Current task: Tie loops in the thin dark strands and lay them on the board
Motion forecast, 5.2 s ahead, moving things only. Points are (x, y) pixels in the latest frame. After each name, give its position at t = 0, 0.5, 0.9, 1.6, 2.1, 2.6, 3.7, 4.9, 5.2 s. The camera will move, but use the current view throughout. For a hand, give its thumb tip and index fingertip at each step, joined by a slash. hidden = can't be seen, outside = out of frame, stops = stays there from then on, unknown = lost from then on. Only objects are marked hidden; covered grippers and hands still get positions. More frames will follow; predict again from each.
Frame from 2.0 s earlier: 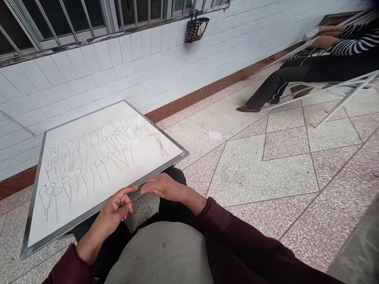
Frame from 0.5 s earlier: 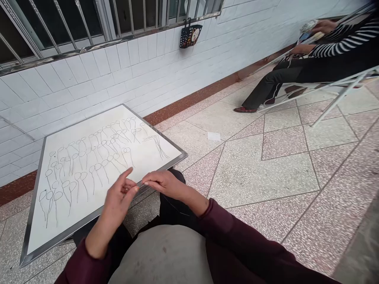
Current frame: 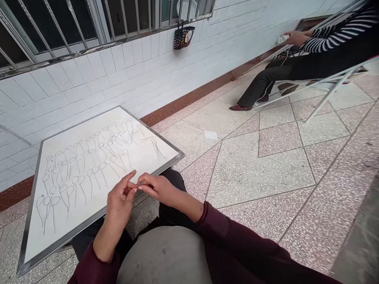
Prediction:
thin dark strand: (137, 186) (138, 185) (138, 184) (137, 183) (139, 185) (139, 186) (137, 187) (141, 179) (140, 183)
left hand: (137, 186)/(135, 172) (134, 187)/(135, 172) (132, 186)/(133, 170) (134, 184)/(135, 170) (135, 187)/(140, 172) (134, 189)/(140, 172) (132, 191)/(136, 172) (127, 186)/(124, 166) (133, 187)/(133, 167)
right hand: (140, 186)/(139, 184) (142, 184)/(140, 185) (142, 184)/(142, 184) (142, 184)/(142, 186) (142, 186)/(142, 187) (141, 187)/(139, 186) (141, 187)/(138, 189) (148, 177)/(145, 178) (145, 182)/(142, 184)

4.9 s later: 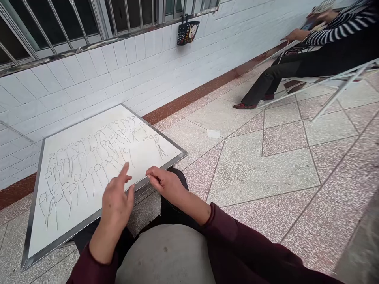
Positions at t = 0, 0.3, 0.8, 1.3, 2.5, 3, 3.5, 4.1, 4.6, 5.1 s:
thin dark strand: (143, 178) (142, 182) (140, 183) (139, 185) (136, 185) (136, 187) (133, 189) (131, 189) stops
left hand: (129, 185)/(126, 165) (135, 186)/(135, 166) (133, 187)/(134, 168) (134, 188)/(136, 170) (131, 185)/(129, 170) (133, 182)/(127, 170) (131, 185)/(127, 174) (128, 185)/(125, 174) (128, 185)/(125, 176) (127, 186)/(125, 177)
right hand: (150, 177)/(147, 177) (148, 181)/(144, 183) (147, 183)/(144, 185) (145, 185)/(143, 187) (140, 188)/(138, 184) (138, 188)/(138, 185) (139, 191)/(135, 190) (136, 194)/(133, 191) (136, 196)/(132, 194) (136, 197)/(131, 196)

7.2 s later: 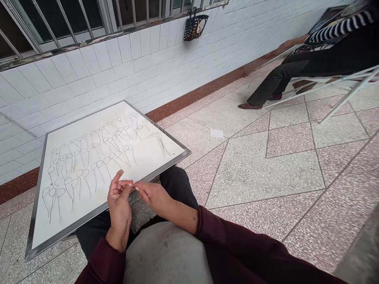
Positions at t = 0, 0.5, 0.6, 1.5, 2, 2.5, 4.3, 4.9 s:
thin dark strand: (133, 185) (131, 186) (130, 185) (125, 190) (124, 189) (123, 189) (120, 186) (122, 185)
left hand: (130, 181)/(121, 171) (126, 180)/(118, 171) (126, 181)/(117, 171) (119, 182)/(110, 171) (118, 183)/(109, 171) (114, 183)/(104, 173) (104, 180)/(93, 172) (105, 180)/(96, 174)
right hand: (137, 188)/(133, 192) (135, 188)/(128, 190) (134, 188)/(128, 190) (133, 196)/(125, 194) (133, 196)/(125, 193) (134, 197)/(125, 192) (133, 193)/(129, 190) (136, 190)/(134, 191)

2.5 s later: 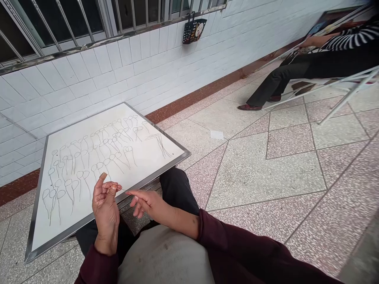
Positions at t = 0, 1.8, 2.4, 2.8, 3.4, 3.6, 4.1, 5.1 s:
thin dark strand: (123, 191) (120, 187) (122, 187) (123, 188) (125, 189) (125, 189) (126, 189) (127, 181)
left hand: (114, 185)/(104, 174) (104, 182)/(93, 174) (105, 182)/(96, 175) (112, 182)/(107, 176) (107, 182)/(108, 180) (108, 183)/(109, 182) (108, 184)/(109, 181) (130, 190)/(135, 192)
right hand: (134, 198)/(125, 194) (133, 195)/(129, 192) (136, 192)/(134, 192) (135, 194)/(132, 196) (137, 192)/(134, 194) (138, 193)/(137, 196) (142, 194)/(141, 199) (124, 174)/(118, 175)

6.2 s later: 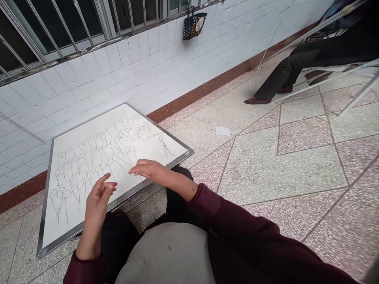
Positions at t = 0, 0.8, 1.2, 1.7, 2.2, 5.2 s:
thin dark strand: (124, 181) (130, 177) (129, 178) (131, 175) (140, 158) hidden
left hand: (114, 184)/(112, 175) (125, 177)/(121, 171) (126, 177)/(123, 169) (129, 175)/(127, 168) (120, 176)/(114, 168) (122, 183)/(125, 178)
right hand: (135, 174)/(129, 173) (135, 178)/(133, 176) (135, 180)/(131, 180) (137, 180)/(133, 180) (149, 163)/(146, 164) unknown

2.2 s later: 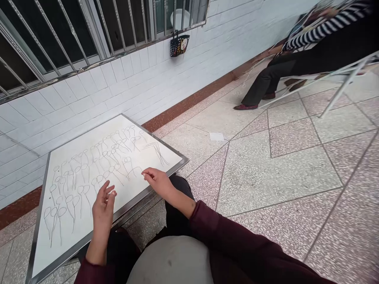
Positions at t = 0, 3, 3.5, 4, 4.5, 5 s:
left hand: (116, 190)/(110, 181) (118, 197)/(122, 191) (123, 202)/(126, 197) (123, 201)/(126, 196) (130, 199)/(134, 197) (123, 193)/(122, 188)

